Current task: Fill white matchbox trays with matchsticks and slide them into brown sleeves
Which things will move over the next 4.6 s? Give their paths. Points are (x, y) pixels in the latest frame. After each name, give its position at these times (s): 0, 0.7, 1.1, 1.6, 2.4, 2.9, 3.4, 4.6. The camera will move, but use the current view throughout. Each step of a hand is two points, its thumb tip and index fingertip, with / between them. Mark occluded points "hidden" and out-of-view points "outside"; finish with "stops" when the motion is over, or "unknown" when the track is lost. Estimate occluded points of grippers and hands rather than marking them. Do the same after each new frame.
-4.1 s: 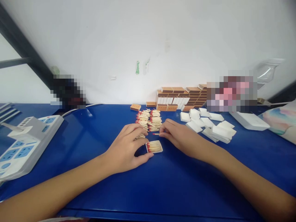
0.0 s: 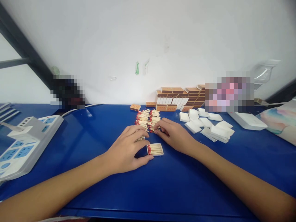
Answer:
white matchbox tray: (155, 149) (155, 149) (155, 150) (152, 140) (152, 141) (152, 144) (155, 148) (148, 134)
small bunch of matchsticks: (154, 131) (154, 132) (155, 132) (155, 131) (155, 134) (153, 143) hidden hidden
left hand: (153, 156)/(151, 146) (153, 156)/(151, 146) (153, 156)/(151, 146) (150, 146)/(146, 138) (149, 146)/(148, 140) (150, 149)/(150, 141) (153, 155)/(151, 145) (146, 140)/(144, 131)
right hand: (156, 131)/(156, 132) (155, 132)/(157, 133) (157, 131)/(159, 133) (159, 130)/(161, 133) (159, 133)/(161, 135) (153, 142)/(154, 144) (158, 135)/(159, 136) (193, 85)/(203, 86)

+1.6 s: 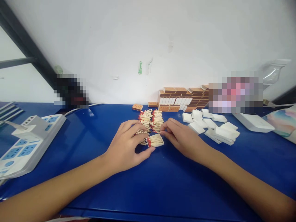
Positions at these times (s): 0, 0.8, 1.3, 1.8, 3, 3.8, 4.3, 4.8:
white matchbox tray: (155, 141) (155, 142) (155, 145) (158, 149) (151, 135) (147, 126) stops
brown matchbox sleeve: (205, 86) (205, 86) (205, 86) (205, 86) (207, 81) (161, 120) (160, 118) (157, 121)
small bunch of matchsticks: (158, 132) (158, 135) (156, 144) hidden hidden hidden hidden hidden
left hand: (152, 147)/(149, 139) (152, 147)/(150, 141) (153, 150)/(152, 142) (155, 156)/(154, 146) (149, 141)/(146, 131) (144, 132)/(143, 122) (145, 135)/(142, 126) (144, 134)/(141, 126)
right hand: (162, 131)/(163, 134) (162, 134)/(164, 136) (156, 143)/(157, 145) (161, 136)/(162, 137) (197, 85)/(208, 87) (158, 126)/(160, 115) (159, 124)/(163, 116) (166, 120)/(163, 120)

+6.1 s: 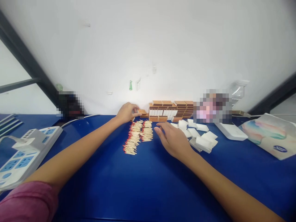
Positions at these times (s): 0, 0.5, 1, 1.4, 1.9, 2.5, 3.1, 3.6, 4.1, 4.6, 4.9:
closed brown matchbox: (129, 117) (130, 114) (128, 114) (133, 116) stops
white matchbox tray: hidden hidden hidden hidden hidden (180, 137) (169, 137) (145, 159) (145, 159) (143, 155) (142, 155)
left hand: (142, 115)/(140, 111) (135, 117)/(134, 115) (127, 118)/(128, 112) (132, 119)/(133, 113) (134, 115)/(133, 113) (129, 140)/(131, 137) (132, 147)/(136, 143) (143, 173)/(143, 156) (142, 165)/(142, 156) (140, 161)/(140, 153) (140, 161)/(139, 153)
right hand: (156, 128)/(156, 126) (157, 128)/(159, 133) (157, 128)/(161, 133) (156, 130)/(160, 135) (160, 129)/(163, 132) (174, 126)/(176, 129) (169, 140)/(173, 144) (145, 154)/(147, 157) (147, 141)/(148, 141) (147, 143)/(153, 145) (151, 143)/(154, 144)

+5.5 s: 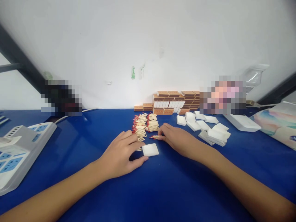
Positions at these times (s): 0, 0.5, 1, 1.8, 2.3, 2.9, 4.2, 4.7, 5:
white matchbox tray: (150, 150) (150, 150) (150, 150) (153, 155) (149, 146) (152, 150) (150, 152) (148, 143) (149, 145)
left hand: (147, 156)/(146, 147) (147, 156)/(146, 146) (147, 156)/(146, 147) (149, 162)/(149, 152) (146, 152)/(145, 143) (148, 157)/(147, 148) (149, 158)/(148, 149) (145, 149)/(143, 140) (146, 151)/(144, 143)
right hand: (158, 137)/(162, 138) (161, 133)/(163, 135) (163, 134)/(165, 137) (154, 140)/(157, 143) (158, 131)/(150, 132) (157, 131)/(157, 135) (151, 154)/(151, 151) (163, 150)/(163, 154) (163, 147)/(168, 150)

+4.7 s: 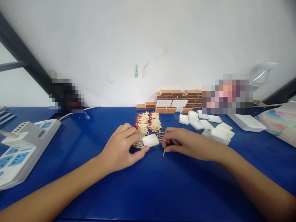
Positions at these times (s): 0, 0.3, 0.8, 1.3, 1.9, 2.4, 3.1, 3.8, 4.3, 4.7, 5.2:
white matchbox tray: (151, 141) (151, 142) (153, 147) (154, 154) (154, 152) (154, 152) (151, 146) (150, 144) (151, 147) (152, 148) (151, 146)
small bunch of matchsticks: (160, 135) (160, 135) (161, 136) (159, 136) (160, 136) (160, 136) (161, 139) (153, 146) (152, 149) stops
red-tipped matchstick: (164, 152) (162, 148) (153, 152) (155, 158) (155, 156) (155, 156) (153, 150) hidden hidden hidden hidden
left hand: (148, 147)/(145, 138) (149, 149)/(146, 141) (149, 154)/(148, 146) (151, 160)/(150, 152) (150, 158)/(149, 151) (151, 158)/(149, 151) (149, 152)/(146, 145) (148, 151)/(146, 145) (150, 153)/(148, 145) stops
right hand: (166, 148)/(166, 152) (166, 145)/(171, 149) (166, 139)/(159, 138) (163, 139)/(166, 143) (163, 139)/(167, 142) (164, 138)/(170, 141) (165, 139)/(168, 142) (159, 143)/(160, 145) (156, 146)/(157, 148) (155, 148)/(155, 147) (158, 147)/(159, 148)

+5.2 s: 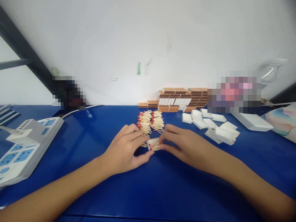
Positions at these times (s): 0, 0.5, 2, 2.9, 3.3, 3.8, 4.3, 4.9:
white matchbox tray: (154, 144) (154, 144) (157, 151) (156, 149) (156, 149) (156, 148) (154, 142) (155, 145)
small bunch of matchsticks: (155, 147) (155, 147) (157, 155) (157, 152) (157, 152) (157, 151) (155, 146) (155, 148)
small bunch of matchsticks: hidden hidden (159, 133) (161, 136) (160, 135) (161, 135) (157, 137) (155, 147)
left hand: (153, 151)/(151, 143) (152, 149)/(150, 141) (156, 159)/(153, 147) (155, 157)/(151, 146) (155, 157)/(152, 147) (154, 155)/(151, 146) (152, 149)/(148, 140) (153, 151)/(152, 143)
right hand: (160, 145)/(161, 146) (161, 146)/(162, 149) (165, 133)/(167, 136) (167, 133)/(169, 138) (162, 133)/(162, 136) (165, 133)/(167, 138) (163, 136)/(164, 139) (160, 144)/(159, 147)

